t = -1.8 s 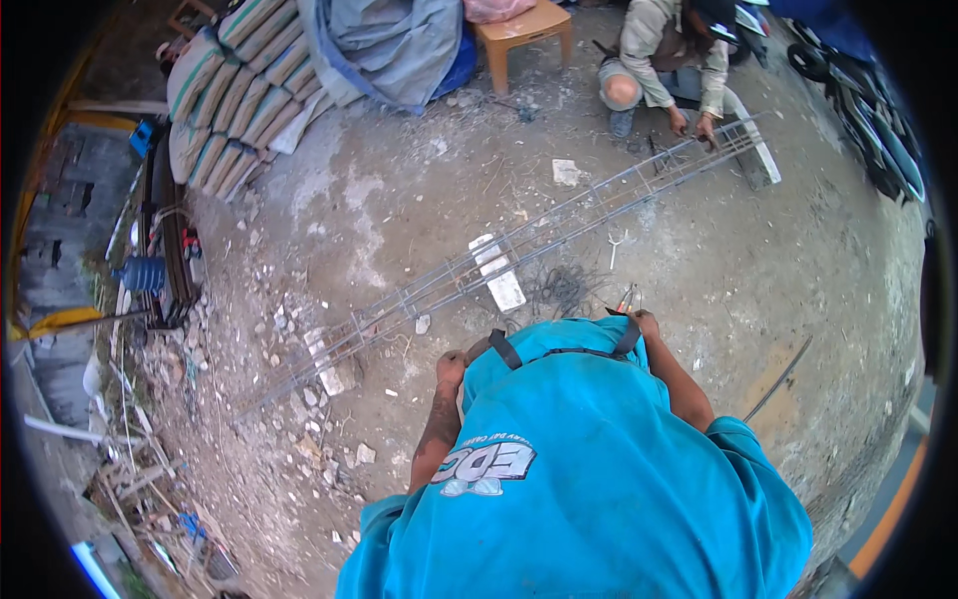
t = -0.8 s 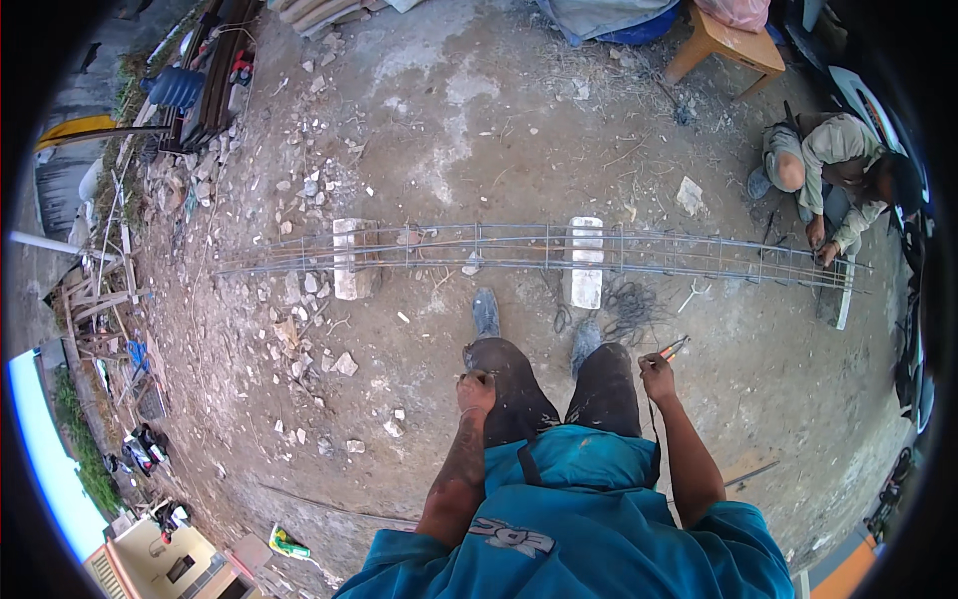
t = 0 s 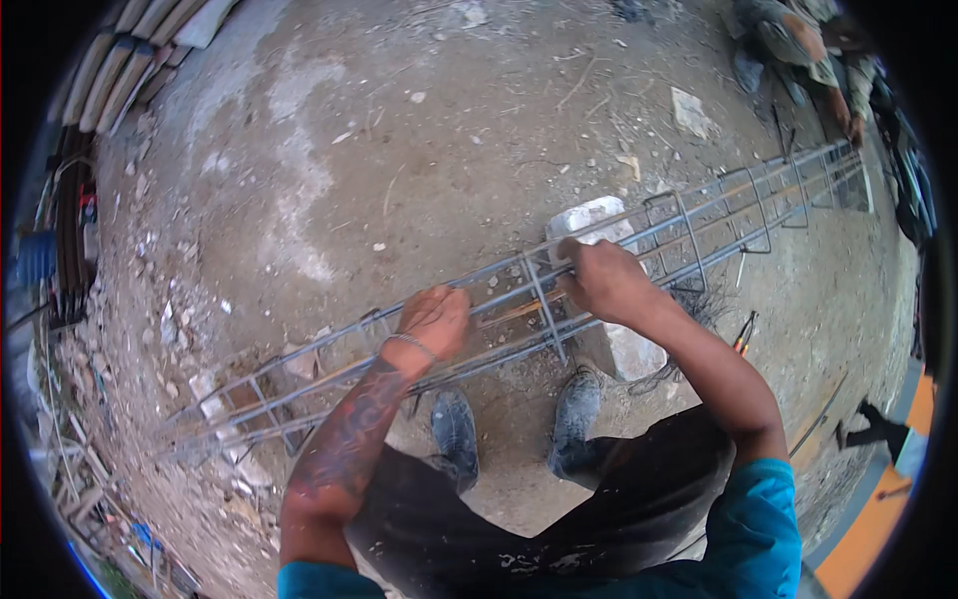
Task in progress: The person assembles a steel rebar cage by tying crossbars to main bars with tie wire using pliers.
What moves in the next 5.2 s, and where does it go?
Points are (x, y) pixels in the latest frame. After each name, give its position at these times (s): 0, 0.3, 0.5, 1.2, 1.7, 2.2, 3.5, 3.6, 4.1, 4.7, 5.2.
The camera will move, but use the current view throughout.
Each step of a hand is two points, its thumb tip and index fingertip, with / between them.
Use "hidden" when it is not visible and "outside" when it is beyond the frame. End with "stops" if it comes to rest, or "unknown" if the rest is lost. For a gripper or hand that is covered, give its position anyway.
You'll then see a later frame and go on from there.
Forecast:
long steel rebar cage: (576, 277) (597, 274) (590, 266) (517, 288) (489, 289) (482, 273) (447, 329) (457, 327) (487, 309) (480, 314) (471, 317)
left hand: (471, 321)/(458, 310) (451, 328)/(438, 320) (434, 309)/(425, 298) (363, 288)/(364, 307) (367, 281)/(385, 314) (190, 392)/(200, 382) (215, 370)/(219, 362) (215, 371)/(219, 363) (225, 359)/(211, 343) (383, 299)/(352, 323) (383, 294)/(352, 299)
right hand: (577, 269)/(579, 249) (564, 280)/(568, 275) (559, 275)/(559, 268) (561, 261)/(582, 245) (498, 279)/(490, 256) (486, 284)/(501, 266) (429, 289)/(447, 265) (420, 293)/(444, 269) (411, 299)/(440, 274) (416, 297)/(446, 276) (394, 320)/(398, 275)

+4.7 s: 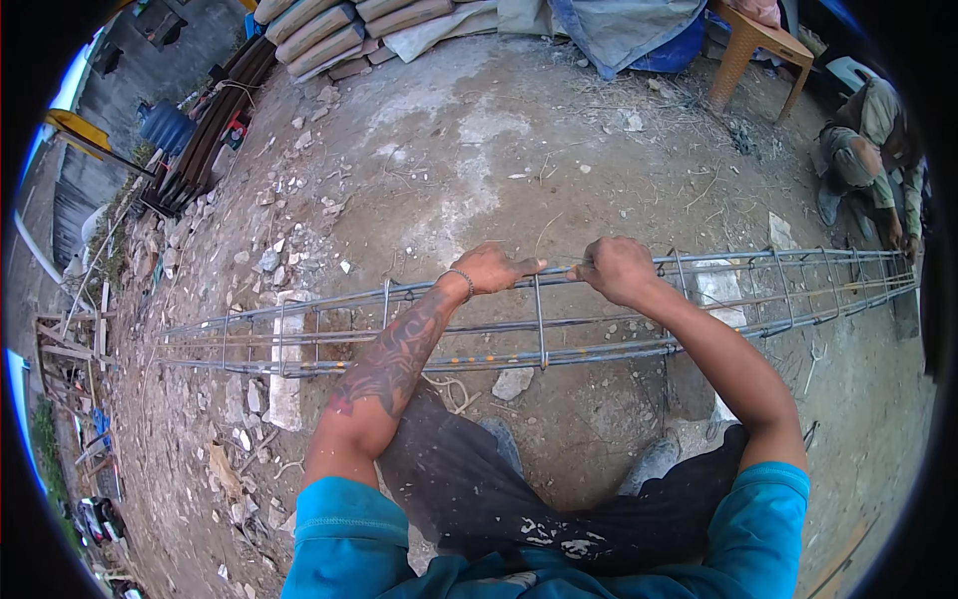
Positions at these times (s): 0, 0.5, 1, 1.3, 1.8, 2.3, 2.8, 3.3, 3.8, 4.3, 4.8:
thin piece of tie wire: hidden hidden (577, 339) (560, 292) (543, 256) (536, 252) (532, 255) (536, 264) (532, 251) stops
left hand: (544, 268)/(497, 291) (542, 269)/(502, 276) (543, 268)/(498, 279) (541, 265)/(501, 277) (530, 262)/(533, 246) (536, 244)/(532, 253) (527, 290)/(508, 272) (535, 274)/(527, 286) (530, 263)/(521, 267) (532, 261)/(528, 260) (535, 260)/(535, 258)
right hand: (572, 278)/(599, 273) (591, 237)/(597, 215) (582, 335)/(573, 335) (564, 282)/(561, 281) (542, 277)/(540, 270) (546, 261)/(551, 258) (538, 262)/(542, 273) (534, 262)/(542, 278) (541, 263)/(542, 275) (547, 285)/(541, 291) (554, 261)/(551, 239)

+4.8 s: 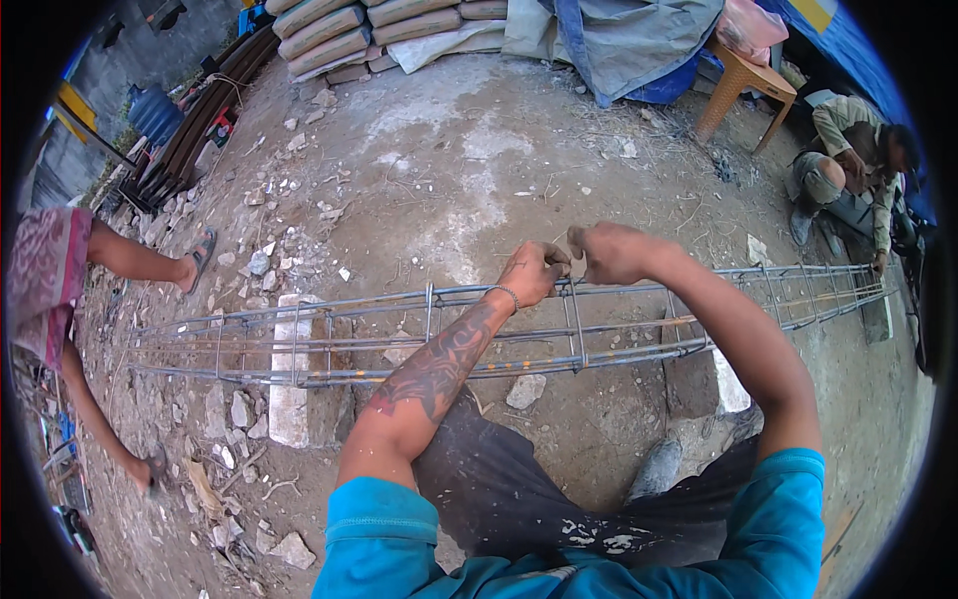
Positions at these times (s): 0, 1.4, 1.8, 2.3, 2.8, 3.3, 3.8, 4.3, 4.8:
red-handled pliers: (791, 438) (791, 438) (791, 438) (791, 438) (781, 445) (835, 391) (621, 254) (590, 219) (590, 210)
left hand: (566, 270)/(564, 269) (555, 248)/(547, 261) (551, 251)/(547, 265) (519, 232)/(516, 245) (540, 241)/(518, 265) (543, 272)/(544, 268) (570, 282)/(582, 276) (557, 262)/(573, 259) (558, 250)/(575, 248)
right hand: (591, 271)/(586, 252) (570, 267)/(581, 269) (580, 268)/(592, 252) (807, 426)/(813, 429) (770, 453)/(777, 460) (832, 403)/(827, 402) (695, 277)/(693, 255) (674, 227)/(666, 212) (675, 217)/(658, 205)

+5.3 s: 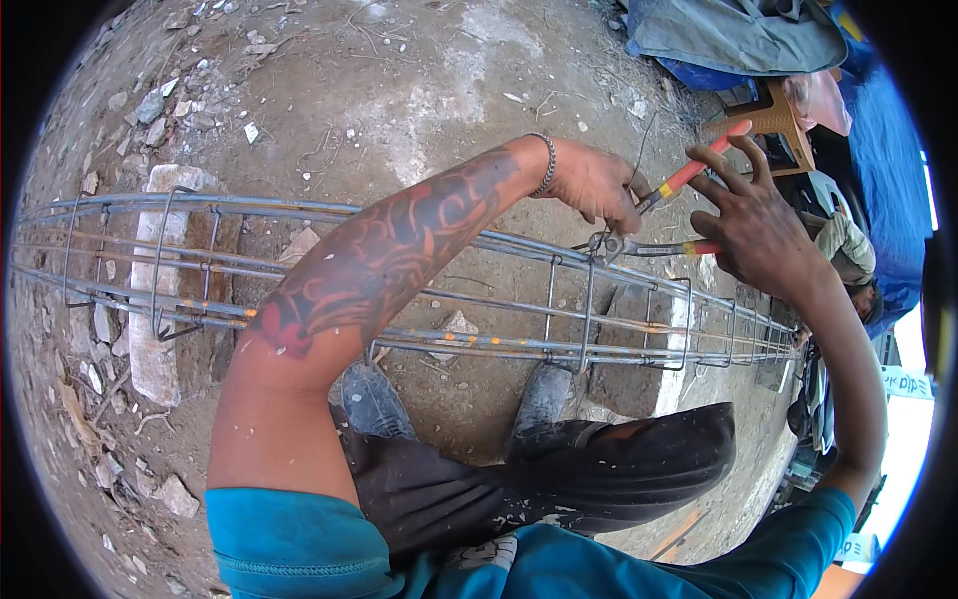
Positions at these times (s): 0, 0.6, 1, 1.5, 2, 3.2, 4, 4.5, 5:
red-handled pliers: (669, 219) (685, 198) (691, 185) (684, 157) (687, 184) (681, 183) (589, 164) (651, 166) (664, 162)
thin piece of tie wire: (641, 157) hidden hidden hidden hidden hidden (564, 179) hidden hidden
left hand: (630, 239)/(635, 210) (682, 241)/(667, 214) (672, 221)/(650, 201) (662, 197)/(650, 191) (668, 212)/(652, 213) (654, 213)/(638, 203) (576, 317)/(525, 263) (660, 188)/(640, 195) (655, 190)/(633, 185)
right hand: (719, 245)/(710, 229) (722, 209)/(705, 167) (740, 110)/(700, 117) (675, 73)/(683, 102) (729, 112)/(703, 113) (709, 104)/(691, 108) (562, 78)/(578, 102) (659, 59)/(645, 83) (668, 52)/(680, 69)

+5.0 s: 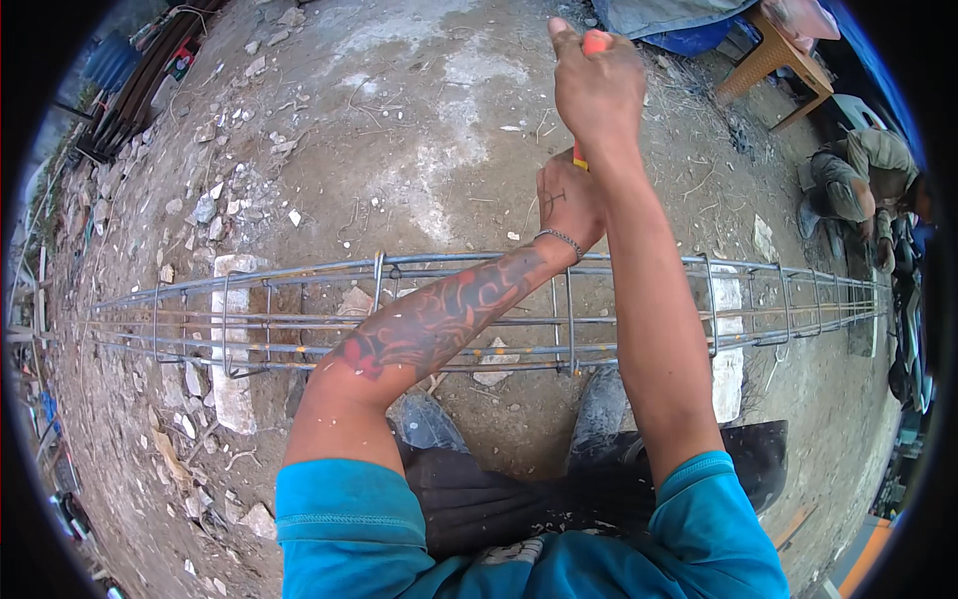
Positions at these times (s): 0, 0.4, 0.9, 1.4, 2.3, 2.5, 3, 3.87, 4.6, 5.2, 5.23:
red-handled pliers: (584, 142) (606, 149) (591, 155) (598, 136) (859, 278) (853, 476) (715, 448) (643, 461) stops
thin piece of tie wire: hidden hidden hidden hidden hidden hidden (700, 470) hidden hidden (564, 421) (567, 421)
left hand: (622, 173)/(602, 176) (630, 174)/(610, 190) (620, 172)/(592, 177) (621, 161)/(594, 165) (859, 344)/(860, 329) (822, 485)/(829, 469) (698, 462)/(694, 465) (590, 443)/(599, 418) (531, 333)/(504, 315) (520, 338)/(499, 327) (531, 341)/(513, 328)
right hand: (563, 34)/(594, 42) (624, 44)/(604, 59) (554, 25)/(600, 38) (601, 30)/(588, 56) unknown

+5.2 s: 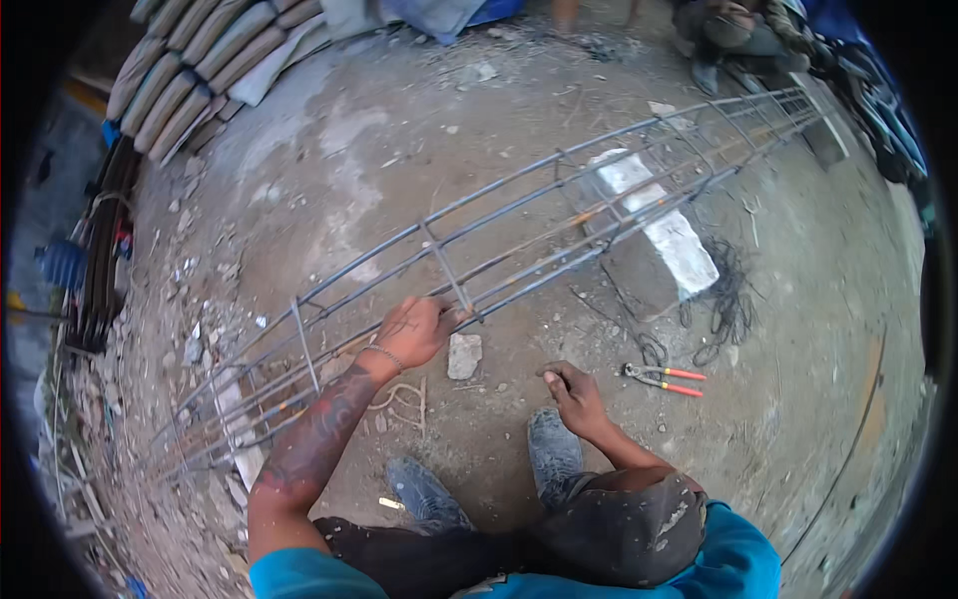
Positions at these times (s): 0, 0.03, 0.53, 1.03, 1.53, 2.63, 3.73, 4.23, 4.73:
thin piece of tie wire: (545, 374) (548, 373) hidden hidden hidden (530, 306) (497, 266) (494, 299) (494, 308)
left hand: (463, 317)/(445, 318) (471, 314)/(456, 313) (478, 314)/(450, 318) (458, 308)/(445, 318) (461, 299)/(439, 336) (491, 299)/(454, 332) (475, 251)/(475, 269) (503, 269)/(494, 309) (507, 331)/(459, 322)
right hand: (551, 377)/(546, 374) (556, 376)/(551, 373) (556, 379)/(553, 375) (557, 376)/(555, 370) (555, 344)/(572, 349) (536, 306)/(532, 308) (505, 299)/(504, 284) (497, 288)/(500, 287) (493, 289)/(499, 290)

